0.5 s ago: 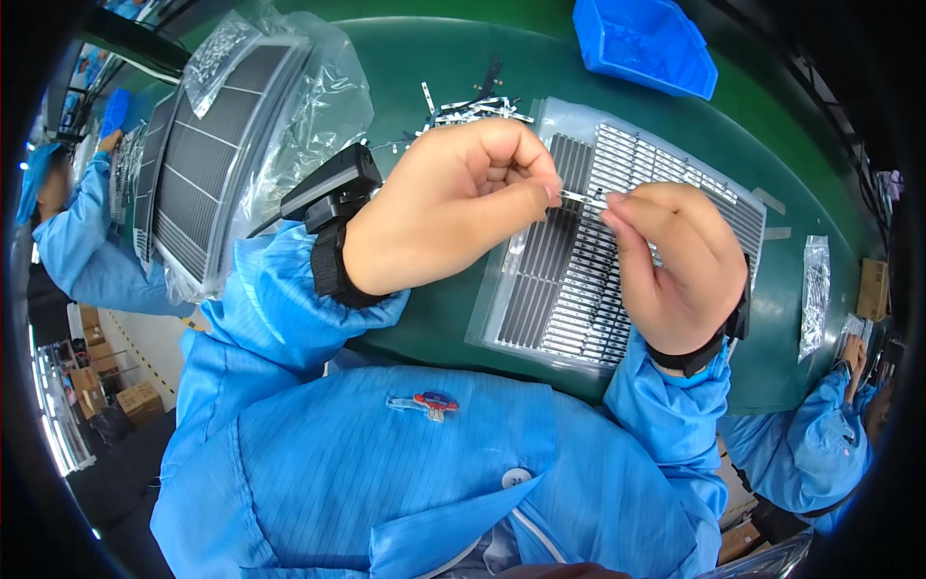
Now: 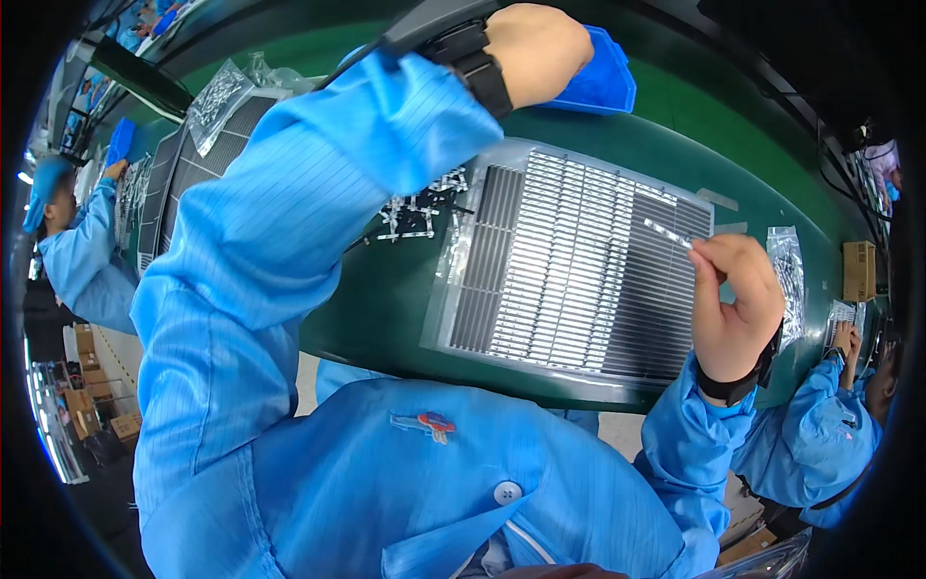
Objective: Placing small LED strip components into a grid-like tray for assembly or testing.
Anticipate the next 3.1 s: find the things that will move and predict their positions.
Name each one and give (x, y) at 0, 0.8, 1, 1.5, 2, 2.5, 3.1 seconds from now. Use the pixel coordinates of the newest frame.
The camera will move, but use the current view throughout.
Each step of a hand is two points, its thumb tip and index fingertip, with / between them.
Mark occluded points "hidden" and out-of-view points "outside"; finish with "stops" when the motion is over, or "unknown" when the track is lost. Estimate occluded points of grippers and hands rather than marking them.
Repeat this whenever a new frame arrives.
white LED strip: (668, 234) (652, 207) (651, 211) (655, 221) (656, 215) (660, 222) (662, 225)
left hand: (550, 61)/(555, 58) (552, 61)/(547, 63) (566, 58)/(567, 57) (573, 97)/(598, 83) (597, 253)/(631, 215) (598, 254)/(632, 222) (607, 254)/(635, 225)
right hand: (698, 253)/(702, 247) (674, 220)/(676, 213) (675, 222)/(677, 214) (680, 232)/(682, 223) (683, 231)/(683, 219) (686, 241)/(682, 223) (686, 244)/(685, 225)

